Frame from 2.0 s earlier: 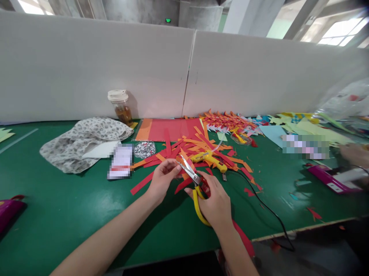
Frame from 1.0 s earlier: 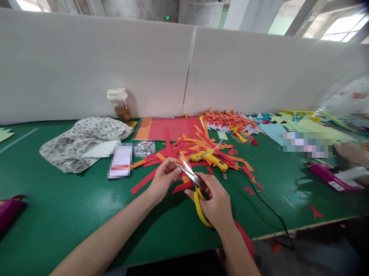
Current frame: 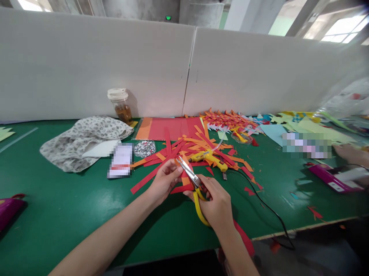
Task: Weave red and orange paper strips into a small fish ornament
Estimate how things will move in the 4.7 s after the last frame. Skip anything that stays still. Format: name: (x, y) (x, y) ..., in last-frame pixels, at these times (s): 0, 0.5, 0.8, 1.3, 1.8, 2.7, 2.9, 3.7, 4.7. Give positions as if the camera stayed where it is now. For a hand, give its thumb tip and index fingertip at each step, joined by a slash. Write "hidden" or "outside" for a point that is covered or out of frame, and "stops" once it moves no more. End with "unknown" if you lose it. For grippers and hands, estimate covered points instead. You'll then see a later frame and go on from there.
scissors with yellow and red handles: (199, 188) (199, 188) (198, 188) (198, 188) (200, 188) (201, 189) (207, 186) (199, 187) (201, 187)
left hand: (184, 168)/(181, 166) (181, 165)/(179, 165) (181, 165)/(179, 166) (183, 166)/(180, 168) (184, 167)/(182, 169) (181, 165)/(179, 166) (177, 160)/(175, 160) (182, 166)/(181, 166) (188, 170)/(187, 171)
right hand: (191, 189)/(195, 177) (190, 189)/(196, 174) (190, 189)/(196, 175) (190, 189)/(194, 177) (190, 189)/(195, 175) (192, 190)/(197, 174) (197, 187)/(203, 173) (192, 188)/(197, 177) (191, 187)/(196, 178)

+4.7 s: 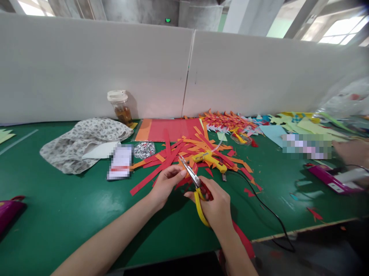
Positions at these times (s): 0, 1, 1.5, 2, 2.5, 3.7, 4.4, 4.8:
scissors with yellow and red handles: (200, 189) (215, 184) (211, 183) (212, 175) (195, 180) (191, 188) (218, 189) (220, 180)
red and orange woven paper fish: (185, 175) (187, 173) (177, 166) (176, 163) (164, 157) hidden (157, 155) (156, 153)
left hand: (186, 171)/(186, 173) (179, 165)/(178, 166) (169, 156)/(167, 160) (173, 159)/(166, 157) (158, 152)/(151, 152) unknown
right hand: (190, 189)/(196, 180) (202, 183)/(211, 175) (201, 182)/(211, 171) (205, 183)/(223, 166) (196, 189)/(196, 173) (199, 196)/(195, 182) (229, 199)/(230, 192) (229, 190)/(225, 181)

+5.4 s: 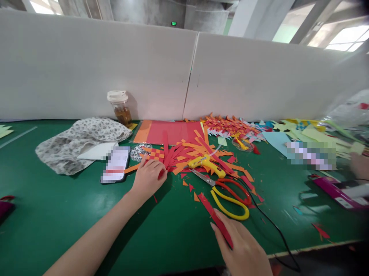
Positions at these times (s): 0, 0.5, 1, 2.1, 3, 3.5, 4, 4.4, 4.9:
long red paper strip: (219, 223) (211, 202) (189, 202) (185, 181) (183, 192) (188, 190) stops
left hand: (165, 170)/(166, 173) (182, 182)/(180, 190) (175, 169)/(173, 179) (163, 160)/(163, 166) (183, 182)/(180, 172) (172, 167)/(172, 164) (181, 180)/(178, 173) (182, 183)/(178, 177) (181, 182)/(179, 177)
right hand: (219, 224)/(215, 212) (208, 198)/(203, 191) (190, 198)/(188, 196) (190, 190)/(191, 205) (188, 193)/(189, 189) (191, 192)/(190, 191) (189, 194)/(189, 192) (189, 192)/(187, 195) (189, 192)/(187, 198)

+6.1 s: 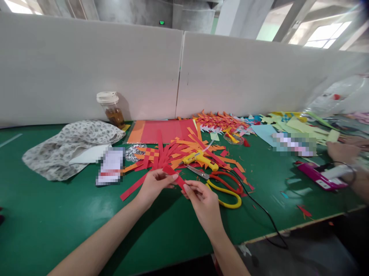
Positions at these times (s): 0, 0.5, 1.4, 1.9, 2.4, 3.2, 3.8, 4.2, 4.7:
red and orange woven paper fish: (149, 157) (149, 157) (151, 156) (149, 146) (169, 160) (175, 167) (168, 161) (167, 158) (168, 169)
long red paper strip: (178, 179) (178, 181) (178, 198) stops
yellow hot glue gun: (200, 159) (200, 159) (200, 159) (198, 158) (202, 149) stops
left hand: (178, 176)/(174, 180) (179, 175)/(173, 181) (147, 163)/(152, 156) (141, 149)/(139, 150) (163, 161)/(155, 162) (162, 168)/(169, 170) (161, 163)/(163, 160) (160, 160)/(154, 156) (161, 165)/(164, 156)
right hand: (186, 185)/(184, 184) (182, 188)/(183, 191) (185, 186)/(186, 187) (198, 163)/(203, 157) (203, 154)/(212, 144) (204, 152)/(216, 140) stops

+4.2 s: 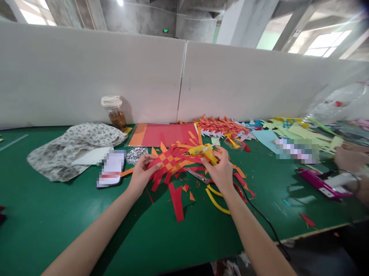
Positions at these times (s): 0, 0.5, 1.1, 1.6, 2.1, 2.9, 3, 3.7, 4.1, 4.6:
red and orange woven paper fish: (168, 162) (168, 173) (173, 176) stops
yellow hot glue gun: (204, 151) (205, 151) (217, 146) (215, 146) (214, 147) (191, 158) (188, 160) (184, 160) stops
small googly eye: hidden hidden hidden hidden hidden (163, 168) (163, 169) (156, 162) stops
left hand: (161, 163)/(155, 160) (161, 169)/(165, 159) (176, 156)/(183, 151) (134, 146)/(133, 147) (137, 147)/(135, 148) (163, 166)/(161, 171) (162, 168)/(161, 171) (154, 162)/(154, 164) stops
right hand: (203, 158)/(215, 146) (203, 158)/(216, 146) (214, 152)/(231, 145) (211, 153)/(227, 146) (211, 154)/(226, 146) (194, 167)/(201, 154) (192, 168)/(196, 157) (189, 167)/(192, 161) stops

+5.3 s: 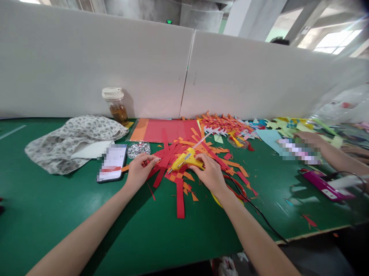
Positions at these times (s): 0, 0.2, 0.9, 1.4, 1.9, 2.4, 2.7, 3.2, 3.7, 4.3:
yellow hot glue gun: (186, 158) (187, 157) (195, 155) stops
small googly eye: (159, 159) (160, 159) (168, 171) (168, 174) stops
left hand: (157, 159)/(157, 161) (158, 160)/(158, 163) (167, 170)/(166, 174) (168, 172)/(167, 176) (167, 172)/(166, 175) (160, 174)/(167, 171) (160, 179)/(170, 177) stops
right hand: (191, 165)/(194, 161) (190, 166)/(196, 160) (196, 161)/(203, 156) stops

